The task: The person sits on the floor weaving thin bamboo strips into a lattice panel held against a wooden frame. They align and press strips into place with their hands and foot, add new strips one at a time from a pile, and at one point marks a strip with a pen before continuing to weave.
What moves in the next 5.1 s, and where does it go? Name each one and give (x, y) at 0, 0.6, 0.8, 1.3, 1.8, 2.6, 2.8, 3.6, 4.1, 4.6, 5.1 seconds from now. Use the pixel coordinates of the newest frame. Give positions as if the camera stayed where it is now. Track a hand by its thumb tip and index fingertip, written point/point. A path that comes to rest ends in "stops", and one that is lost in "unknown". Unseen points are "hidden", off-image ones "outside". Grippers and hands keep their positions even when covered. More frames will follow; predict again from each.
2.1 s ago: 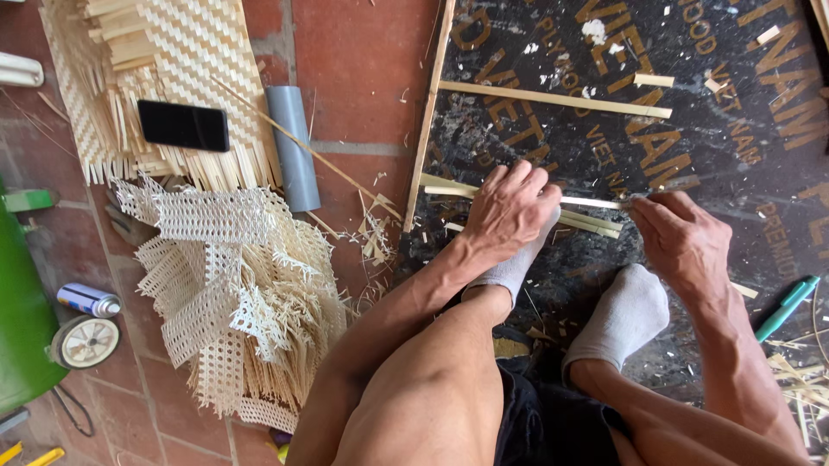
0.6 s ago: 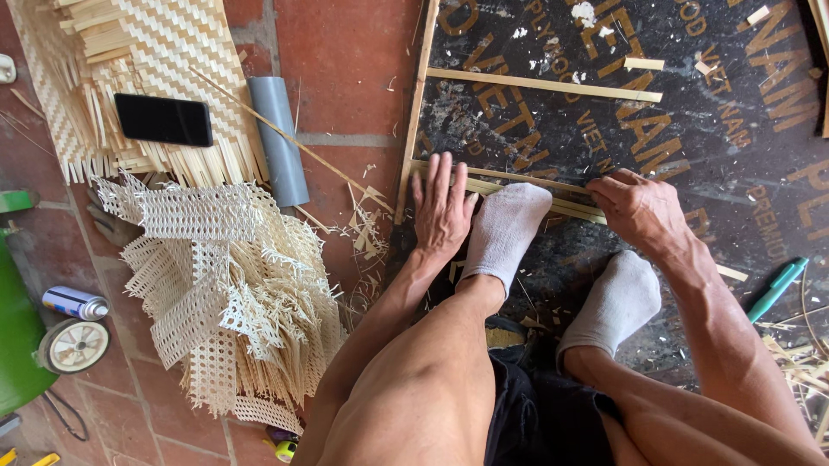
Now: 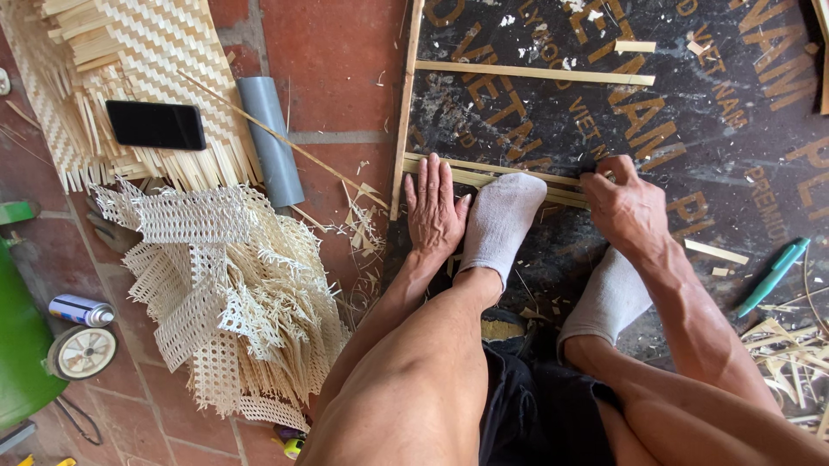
thin bamboo strip: hidden hidden hidden hidden (800, 4) (560, 131) (539, 160) (509, 164) stops
thin bamboo strip: hidden hidden hidden hidden hidden hidden hidden hidden (822, 45) (806, 22) (532, 149)
right hand: (587, 186)/(583, 181) (576, 189)/(579, 189) (572, 193)/(577, 192) (764, 97)/(737, 112) (784, 89)/(797, 111) (672, 164)/(670, 156) (636, 178)/(636, 169) (594, 184)/(593, 178) (609, 170)/(616, 163) (763, 94)/(773, 104) (629, 180)/(629, 170)

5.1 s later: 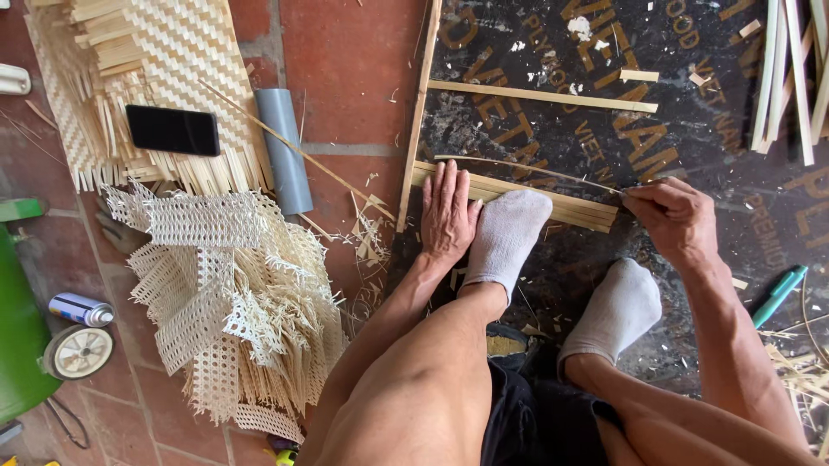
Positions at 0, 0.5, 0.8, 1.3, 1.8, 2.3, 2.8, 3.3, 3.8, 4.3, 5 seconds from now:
thin bamboo strip: (538, 168) (535, 178) (551, 158) (530, 175) (515, 179) stops
thin bamboo strip: hidden hidden hidden hidden hidden hidden hidden hidden (782, 62) (709, 58) (542, 170)
left hand: (481, 202)/(463, 169) (482, 201)/(463, 170) (481, 201)/(464, 169) (481, 201)/(463, 170) (481, 201)/(464, 169) (481, 201)/(462, 169) (476, 201)/(459, 170) (470, 193)/(455, 163) (466, 199)/(450, 169) (480, 195)/(462, 163) (499, 203)/(482, 166)
right hand: (631, 202)/(632, 192) (635, 200)/(630, 191) (645, 189)/(640, 181) (618, 199)/(620, 188) (601, 200)/(598, 195) (597, 191)/(599, 194) (584, 198)/(589, 192) (590, 203)/(588, 189) (767, 101)/(778, 121) (761, 149)/(758, 148) (638, 177)/(632, 174)

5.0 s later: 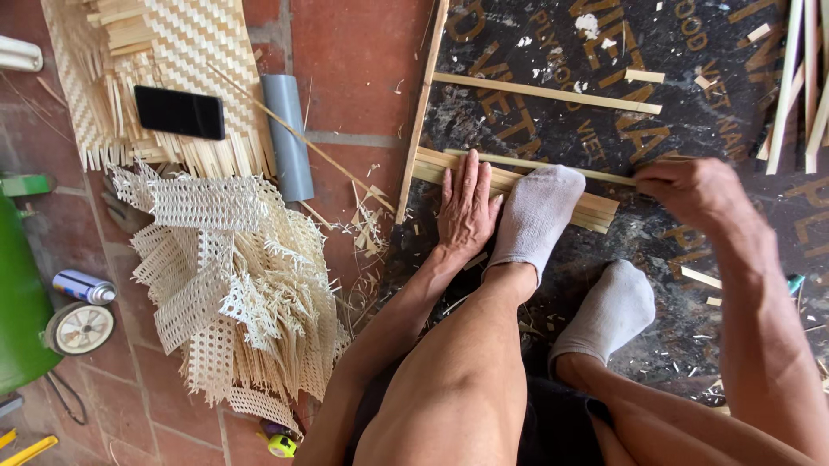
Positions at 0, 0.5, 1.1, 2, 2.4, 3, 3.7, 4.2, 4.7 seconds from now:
thin bamboo strip: (544, 167) (515, 165) (517, 169) (517, 169) hidden hidden hidden hidden hidden
thin bamboo strip: hidden hidden hidden (564, 160) (520, 159) (524, 163) (524, 163) (524, 163) hidden
thin bamboo strip: hidden hidden hidden hidden hidden hidden outside (571, 151) (524, 150)
left hand: (500, 199)/(485, 162) (498, 197)/(484, 160) (488, 195)/(468, 159) (500, 195)/(482, 159) (500, 195)/(482, 157) (491, 193)/(470, 155) (491, 183)/(471, 149) (502, 182)/(480, 146) (501, 183)/(479, 147)
right hand: (640, 179)/(635, 176) (603, 184)/(602, 178) (596, 193)/(598, 188) (656, 183)/(646, 177) (610, 178)/(591, 172) (630, 159)/(634, 163) (806, 119)/(799, 121) (666, 180)/(664, 177) (610, 167)/(602, 163)

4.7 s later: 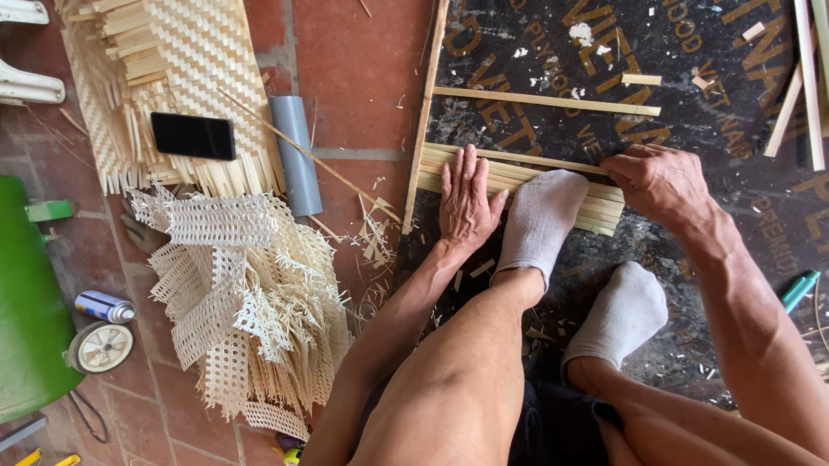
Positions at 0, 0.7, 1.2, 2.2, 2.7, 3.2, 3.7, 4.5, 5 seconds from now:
thin bamboo strip: hidden hidden (619, 87) (521, 154) stops
thin bamboo strip: hidden hidden hidden hidden hidden hidden hidden (776, 49) (550, 138)
left hand: (505, 191)/(481, 157) (491, 190)/(471, 153) (503, 189)/(485, 157) (502, 187)/(481, 151) (503, 184)/(482, 148) (504, 182)/(482, 147) (493, 180)/(478, 146) (502, 184)/(481, 150) (509, 182)/(487, 147)
right hand: (612, 171)/(604, 166) (755, 129)/(746, 135) (708, 168)/(707, 162) (593, 170)/(594, 163) (593, 168)/(594, 162) (589, 209)/(600, 178) (576, 222)/(592, 181) (774, 150)/(764, 147) (649, 159)/(641, 154)

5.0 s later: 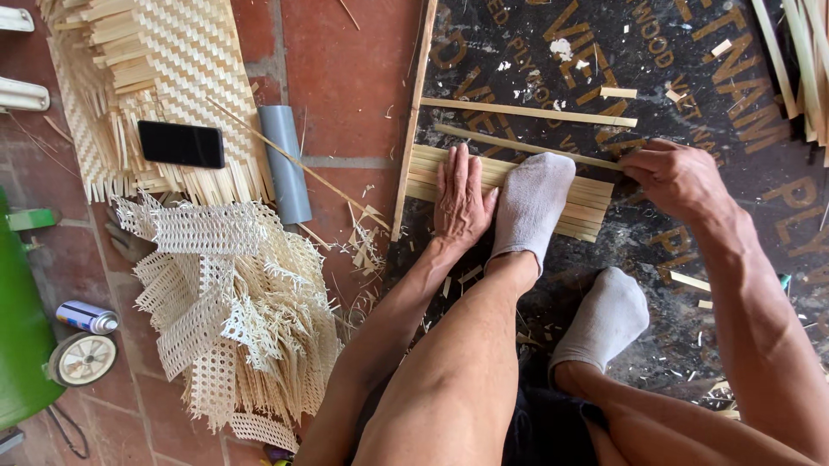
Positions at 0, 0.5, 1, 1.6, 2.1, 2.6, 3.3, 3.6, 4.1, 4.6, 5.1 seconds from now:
thin bamboo strip: (528, 111) (528, 111) (528, 111) (528, 111) (528, 111) (528, 111) (528, 111) (528, 111) (561, 57) stops
thin bamboo strip: (534, 148) (510, 154) (512, 160) (512, 160) (512, 160) hidden hidden hidden hidden hidden hidden
thin bamboo strip: hidden hidden hidden (772, 60) (546, 144) (512, 147) (515, 154) (515, 154) (515, 154) (515, 154) hidden
thin bamboo strip: hidden hidden hidden hidden hidden hidden hidden (819, 53) outside (531, 133) (512, 141)
left hand: (495, 190)/(474, 156) (495, 189)/(472, 154) (486, 190)/(464, 155) (485, 189)/(463, 153) (498, 186)/(479, 149) (497, 186)/(479, 149) (488, 186)/(467, 147) (490, 171)/(471, 130) (548, 69)/(556, 27) (495, 172)/(476, 138) (493, 172)/(466, 136)
right hand: (629, 167)/(621, 163) (608, 168)/(595, 163) (584, 176)/(588, 172) (770, 90)/(787, 93) (638, 167)/(623, 160) (590, 160)/(576, 158) (579, 163)/(578, 158) (789, 67)/(811, 57) (800, 79)/(796, 87) (610, 149)/(601, 137) (581, 147)/(571, 142)

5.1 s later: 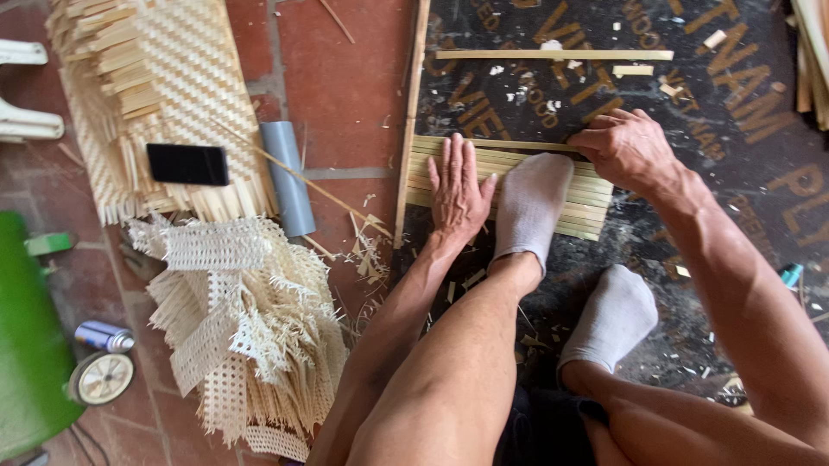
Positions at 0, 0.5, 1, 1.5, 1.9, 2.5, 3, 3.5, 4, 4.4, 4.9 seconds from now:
thin bamboo strip: hidden hidden hidden hidden (815, 17) (569, 118) (512, 137) stops
thin bamboo strip: hidden hidden hidden hidden hidden (733, 47) (733, 47) (733, 47) (760, 46) (739, 34) (591, 118)
left hand: (493, 175)/(465, 141) (485, 175)/(456, 142) (484, 178)/(459, 143) (482, 177)/(457, 142) (501, 174)/(489, 142) (508, 174)/(496, 142) (508, 172)/(495, 141) (501, 174)/(486, 143) (495, 173)/(483, 143) (497, 170)/(486, 139) (507, 171)/(492, 136)
right hand: (580, 146)/(570, 142) (600, 157)/(600, 154) (553, 213)/(590, 164) (638, 155)/(635, 141) (821, 82)/(826, 84) (665, 132)/(660, 130) (600, 141)/(591, 139) (590, 153)/(589, 147) (794, 92)/(799, 104) (789, 98)/(782, 90) (692, 128)/(692, 113)

